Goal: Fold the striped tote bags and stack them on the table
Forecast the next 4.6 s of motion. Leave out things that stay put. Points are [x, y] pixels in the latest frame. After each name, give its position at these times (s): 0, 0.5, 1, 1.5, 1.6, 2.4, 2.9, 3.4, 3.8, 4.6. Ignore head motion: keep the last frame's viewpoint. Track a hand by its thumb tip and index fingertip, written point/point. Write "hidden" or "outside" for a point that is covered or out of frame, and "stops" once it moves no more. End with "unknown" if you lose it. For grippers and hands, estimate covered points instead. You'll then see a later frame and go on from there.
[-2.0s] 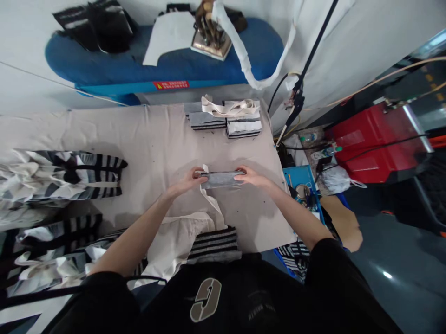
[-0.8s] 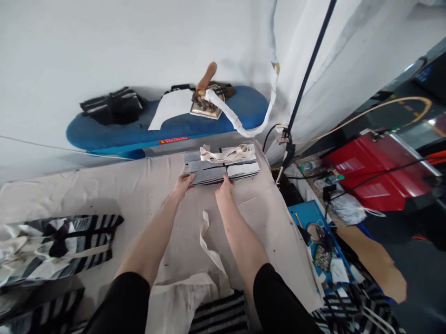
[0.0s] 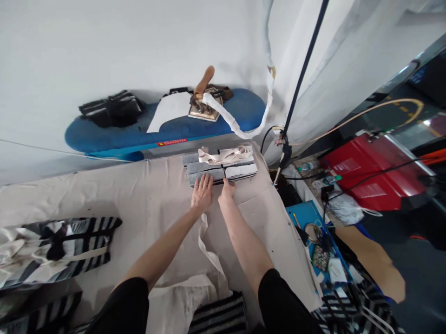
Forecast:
folded white and black striped fabric stack: [219, 314] [219, 314] [227, 318] [225, 310] [225, 308] [226, 296] [227, 299] [227, 301] [225, 314] [224, 324]
left hand: [211, 193]/[213, 178] [211, 242]/[216, 228] outside/[221, 326] outside outside outside/[221, 321] outside/[222, 322] outside/[235, 327] outside/[238, 322] outside/[241, 323]
right hand: [225, 179]/[228, 179] [254, 248]/[248, 246] outside/[244, 310] outside/[242, 312] outside/[241, 311] outside/[240, 306] outside/[241, 305] outside/[242, 307] outside/[243, 309] outside/[244, 306]

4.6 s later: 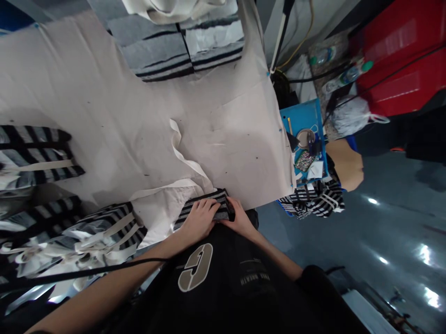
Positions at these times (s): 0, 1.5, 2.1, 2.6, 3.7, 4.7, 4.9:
folded white and black striped fabric stack: [215, 208] [215, 216] [212, 223] [197, 235] [220, 58] stops
left hand: [212, 218]/[221, 206] [210, 225]/[223, 208] [209, 232]/[221, 208] [182, 244]/[194, 216] [201, 66]/[189, 70] [193, 88]/[175, 75] [198, 169]/[197, 156]
right hand: [220, 220]/[225, 197] [217, 226]/[220, 209] [214, 232]/[216, 209] [208, 245]/[208, 223] [240, 52]/[244, 57] [259, 73]/[261, 71] [246, 150]/[242, 148]

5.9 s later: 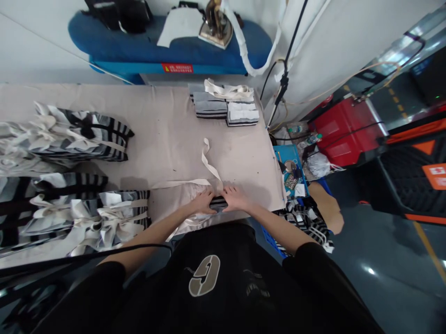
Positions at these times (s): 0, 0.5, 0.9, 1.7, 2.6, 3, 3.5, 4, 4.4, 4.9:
folded black and grey striped fabric stack: [218, 203] [215, 211] [213, 213] [236, 185] [244, 165] stops
white fabric strip: hidden hidden hidden hidden [240, 164] [244, 166] [260, 182] [252, 170] [248, 167] [256, 167]
left hand: [215, 213]/[216, 198] [211, 219]/[214, 204] [208, 220]/[208, 206] [228, 192]/[233, 173] [226, 166]/[228, 160] [235, 157]/[231, 158] [260, 181]/[257, 185] [239, 176]/[241, 165] [231, 179]/[231, 167] [255, 152]/[255, 156]
right hand: [223, 212]/[220, 195] [222, 217]/[220, 203] [225, 214]/[222, 207] [247, 187]/[240, 178] [252, 175]/[250, 167] [257, 165]/[258, 172] [266, 187]/[266, 167] [256, 175]/[251, 175] [251, 170]/[247, 171] [260, 173]/[261, 178]

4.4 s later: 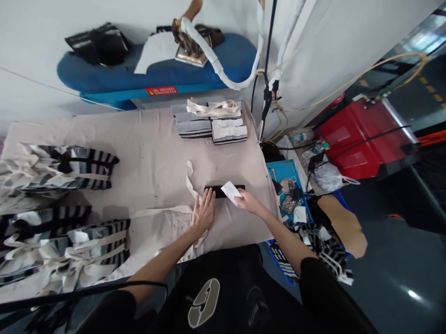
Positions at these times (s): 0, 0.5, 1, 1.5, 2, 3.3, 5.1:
folded black and grey striped fabric stack: [223, 191] [223, 191] [223, 191] [223, 191] [223, 191] [225, 185] [193, 140]
white fabric strip: [232, 193] [223, 209] [223, 217] [225, 196] [226, 191] hidden hidden
left hand: [214, 206]/[215, 192] [212, 196]/[223, 194] [208, 213]/[208, 210] [208, 196]/[208, 200] [208, 191]/[205, 193] [214, 190]/[224, 178] [180, 138]/[176, 140]
right hand: [234, 197]/[230, 198] [226, 218]/[230, 222] unknown

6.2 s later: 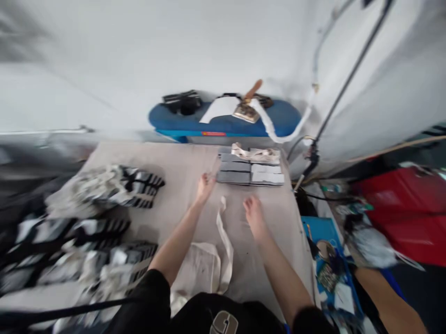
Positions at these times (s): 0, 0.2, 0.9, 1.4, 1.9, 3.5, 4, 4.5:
bunch of cream fabric straps: [223, 249] [223, 249] [204, 266] [205, 249] [290, 225] [263, 165] stops
striped fabric bundle tied with cream straps: [129, 267] [129, 267] [129, 267] [129, 267] [129, 267] [132, 273] [134, 272] [163, 283]
striped fabric bundle tied with cream straps: [94, 274] [94, 274] [94, 274] [94, 274] [94, 274] [99, 280] [103, 278] hidden
left hand: [217, 178]/[211, 173] [192, 223]/[196, 218] [177, 317]/[187, 309] [187, 276]/[191, 276] [236, 272]/[248, 252] [83, 296]/[83, 281] [83, 294]/[101, 275] unknown
right hand: [252, 197]/[252, 199] [262, 237]/[260, 234] [197, 290]/[194, 292] [161, 293]/[181, 259] [276, 230]/[281, 222] [121, 278]/[135, 267] [121, 275]/[132, 269] [156, 281]/[165, 276]

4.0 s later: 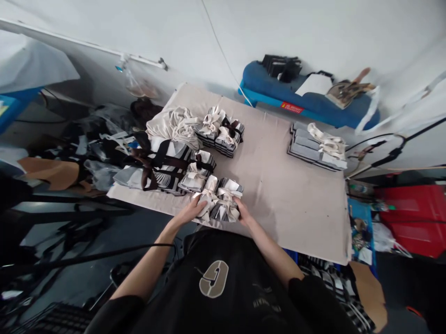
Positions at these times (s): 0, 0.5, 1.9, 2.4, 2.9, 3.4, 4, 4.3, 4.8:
striped fabric bundle tied with cream straps: [228, 200] [255, 212] [263, 216] [260, 215] [298, 219] [322, 216] [315, 218] [303, 212] [318, 211]
right hand: [232, 197]/[230, 197] [262, 207]/[259, 207] [269, 208]/[265, 209] [266, 209]/[263, 208] [312, 214]/[303, 208] [337, 207]/[321, 200] [333, 210]/[319, 201] [325, 205]/[312, 198] [337, 212]/[330, 204]

